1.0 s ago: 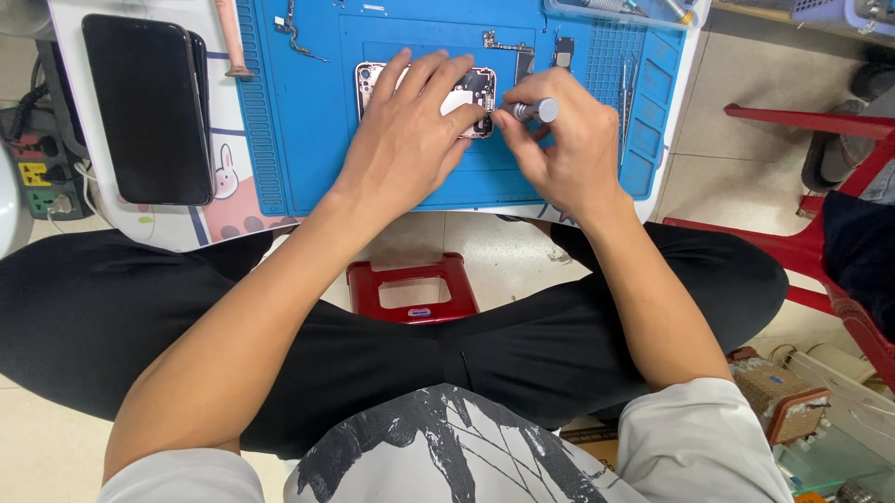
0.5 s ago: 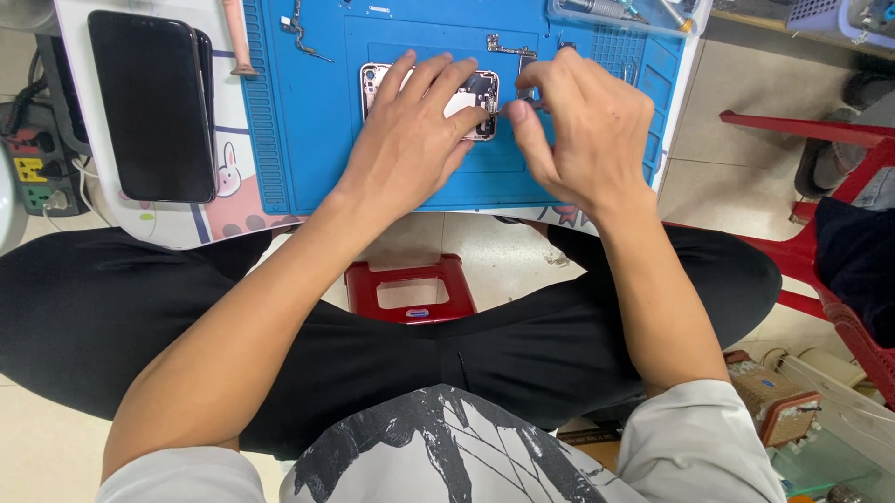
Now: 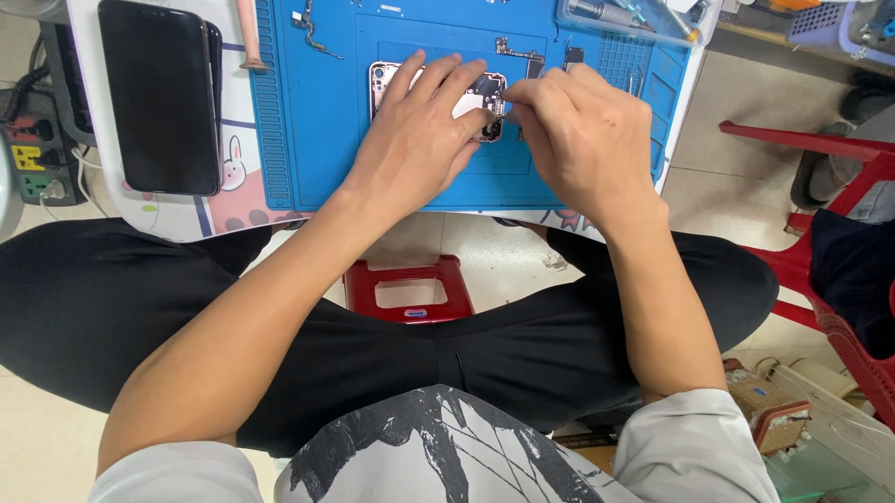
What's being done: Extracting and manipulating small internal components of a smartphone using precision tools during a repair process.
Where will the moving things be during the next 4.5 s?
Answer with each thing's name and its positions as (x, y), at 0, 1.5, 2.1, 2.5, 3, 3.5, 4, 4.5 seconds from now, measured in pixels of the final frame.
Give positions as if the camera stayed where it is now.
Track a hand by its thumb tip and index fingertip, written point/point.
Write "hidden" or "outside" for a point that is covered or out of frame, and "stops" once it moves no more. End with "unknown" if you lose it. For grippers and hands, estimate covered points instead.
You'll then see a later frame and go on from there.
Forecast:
silver precision screwdriver: (509, 108) outside outside outside stops
left hand: (476, 135)/(480, 119) (479, 141)/(496, 84) (482, 140)/(499, 81) (482, 140)/(498, 82) (483, 140)/(498, 80) (474, 146)/(496, 89) (477, 142)/(468, 79) (472, 139)/(474, 87)
right hand: (521, 92)/(520, 95) (716, 4)/outside (689, 9)/outside (676, 22)/outside (666, 24)/(667, 5) (546, 80)/(539, 77) (516, 82)/(511, 90) (518, 82)/(511, 93)

